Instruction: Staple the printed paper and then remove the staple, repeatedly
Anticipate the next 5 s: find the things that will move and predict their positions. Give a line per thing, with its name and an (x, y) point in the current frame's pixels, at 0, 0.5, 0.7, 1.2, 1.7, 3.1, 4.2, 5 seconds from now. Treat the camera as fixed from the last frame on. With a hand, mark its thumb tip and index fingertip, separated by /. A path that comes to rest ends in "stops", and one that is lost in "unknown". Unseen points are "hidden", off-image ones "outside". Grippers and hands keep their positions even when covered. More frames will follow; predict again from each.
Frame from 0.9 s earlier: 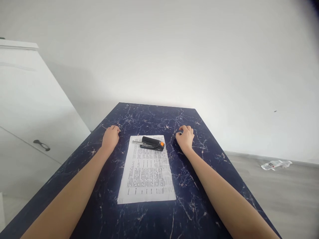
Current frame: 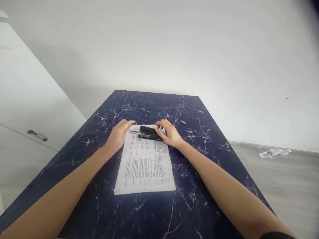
black stapler with orange button: (150, 133) (150, 132) (150, 132) (150, 131) (150, 132) (151, 134) (162, 125) (156, 137)
stack of printed paper: (146, 159) (146, 159) (146, 159) (146, 159) (146, 159) (146, 159) (127, 139) (117, 140)
left hand: (129, 126)/(135, 123) (135, 131)/(139, 131) (137, 133)/(140, 133) (135, 133)/(138, 131) (135, 133)/(137, 131) (139, 134)/(141, 132) (114, 117)/(112, 116) (112, 118)/(109, 116)
right hand: (157, 129)/(155, 127) (154, 134)/(151, 130) (153, 134)/(151, 131) (153, 135)/(150, 131) (153, 135)/(151, 131) (153, 136)/(152, 132) (161, 127)/(161, 121) (159, 139)/(157, 135)

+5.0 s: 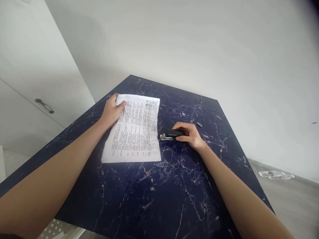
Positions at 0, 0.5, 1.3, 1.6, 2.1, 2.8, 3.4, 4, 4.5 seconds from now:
black stapler with orange button: (171, 135) (175, 136) (172, 138) (168, 139) (167, 142) (157, 142) (164, 142) (178, 122) (147, 130)
stack of printed paper: (135, 129) (135, 122) (142, 129) (141, 129) (140, 129) (137, 130) (138, 131) (140, 136) (149, 150)
left hand: (127, 104)/(124, 101) (120, 95)/(119, 94) (127, 103)/(126, 100) (128, 103)/(127, 100) (127, 103)/(126, 100) (128, 103)/(127, 100) (129, 105)/(128, 104) (132, 109)/(132, 108) (134, 105)/(130, 103)
right hand: (176, 138)/(174, 133) (176, 140)/(174, 134) (172, 138)/(168, 138) (167, 140)/(165, 138) (177, 127)/(164, 126) (160, 135)/(152, 130) (155, 148)/(155, 139) (171, 127)/(172, 125) (151, 138)/(150, 132)

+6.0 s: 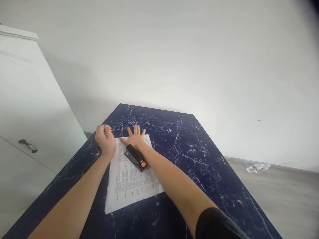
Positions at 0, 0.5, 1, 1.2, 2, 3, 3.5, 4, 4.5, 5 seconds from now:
black stapler with orange button: (136, 158) (138, 160) (164, 165) (164, 164) (158, 151) (160, 148) (158, 147) (163, 148) stops
stack of printed paper: (133, 172) (133, 172) (163, 170) stops
left hand: (106, 128)/(110, 131) (114, 127)/(117, 133) (149, 164)/(156, 153) (149, 164)/(155, 154) (152, 161)/(153, 148) (143, 134)/(148, 136) (147, 139)/(148, 140) (154, 153)/(154, 151) (158, 161)/(155, 161) (149, 145)/(148, 149)
right hand: (120, 139)/(129, 128) (131, 145)/(124, 140) (161, 140)/(158, 137) (160, 165)/(163, 157) (171, 148)/(160, 142) (165, 151)/(162, 145) (164, 155)/(159, 154) (162, 152)/(163, 141) (161, 160)/(156, 158) (174, 138)/(171, 136)

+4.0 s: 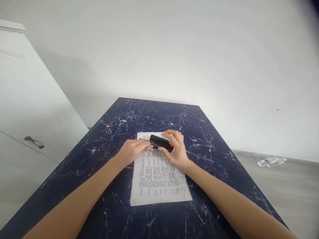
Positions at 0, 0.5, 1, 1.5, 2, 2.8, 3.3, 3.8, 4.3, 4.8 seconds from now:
small strip of staples: hidden hidden (168, 130) (188, 131) stops
left hand: (151, 149)/(150, 147) (155, 157)/(152, 157) (145, 141)/(145, 144) (117, 130)/(117, 129) (122, 127)/(125, 127) (136, 133)/(142, 130) (145, 141)/(146, 140) (145, 142)/(148, 140) (143, 142)/(148, 143) (141, 141)/(144, 138)
right hand: (159, 147)/(161, 136) (158, 156)/(151, 155) (173, 132)/(170, 130) (190, 131)/(191, 127) (191, 132)/(191, 128) (194, 129)/(192, 128) stops

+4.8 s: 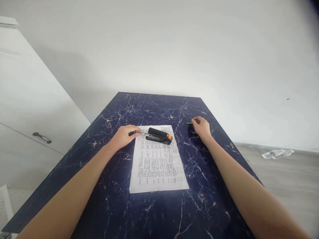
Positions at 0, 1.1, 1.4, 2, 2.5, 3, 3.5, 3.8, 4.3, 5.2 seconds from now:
black stapler with orange button: (159, 136) (157, 145) (165, 130) (178, 124) (169, 134) (163, 141) (163, 149) (165, 147) (169, 149) (167, 150)
stack of printed paper: (158, 158) (158, 158) (158, 158) (141, 141) (138, 139) (138, 138) stops
left hand: (140, 134)/(143, 132) (149, 142)/(150, 143) (145, 135)/(138, 130) (128, 122)/(127, 118) (125, 121)/(124, 116) (124, 121)/(124, 116) (124, 121)/(123, 115) stops
right hand: (193, 121)/(192, 121) (153, 151)/(150, 144) (163, 132)/(163, 125) (176, 122)/(178, 119) (165, 137)/(165, 130) (158, 136)/(167, 143) (161, 136)/(169, 144) (162, 135)/(169, 145) (161, 135)/(170, 144) (159, 138)/(170, 143)

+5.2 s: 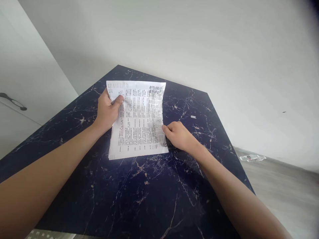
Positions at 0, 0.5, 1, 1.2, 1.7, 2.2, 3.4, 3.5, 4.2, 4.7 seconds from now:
black stapler with orange button: (168, 141) (166, 142) (164, 142) (163, 142) (185, 141) (177, 142) (207, 164) (207, 164) (165, 150) (112, 131)
stack of printed paper: (138, 120) (141, 125) (142, 126) (142, 125) (141, 127) (143, 130) (200, 166) (200, 166) (159, 154) (112, 136)
left hand: (124, 96)/(120, 89) (131, 101)/(127, 92) (129, 101)/(128, 92) (129, 100)/(128, 92) (129, 101)/(129, 94) (130, 104)/(131, 101) (116, 94)/(123, 99) (117, 94)/(123, 100) (105, 90)/(113, 97) (58, 86)/(71, 92)
right hand: (162, 126)/(175, 134) (161, 124)/(171, 135) (159, 126)/(170, 137) (159, 126)/(168, 139) (153, 131)/(157, 138) (176, 148)/(180, 144) (226, 137)/(215, 131) (204, 126)/(203, 120) (143, 108)/(153, 101) (87, 93)/(99, 87)

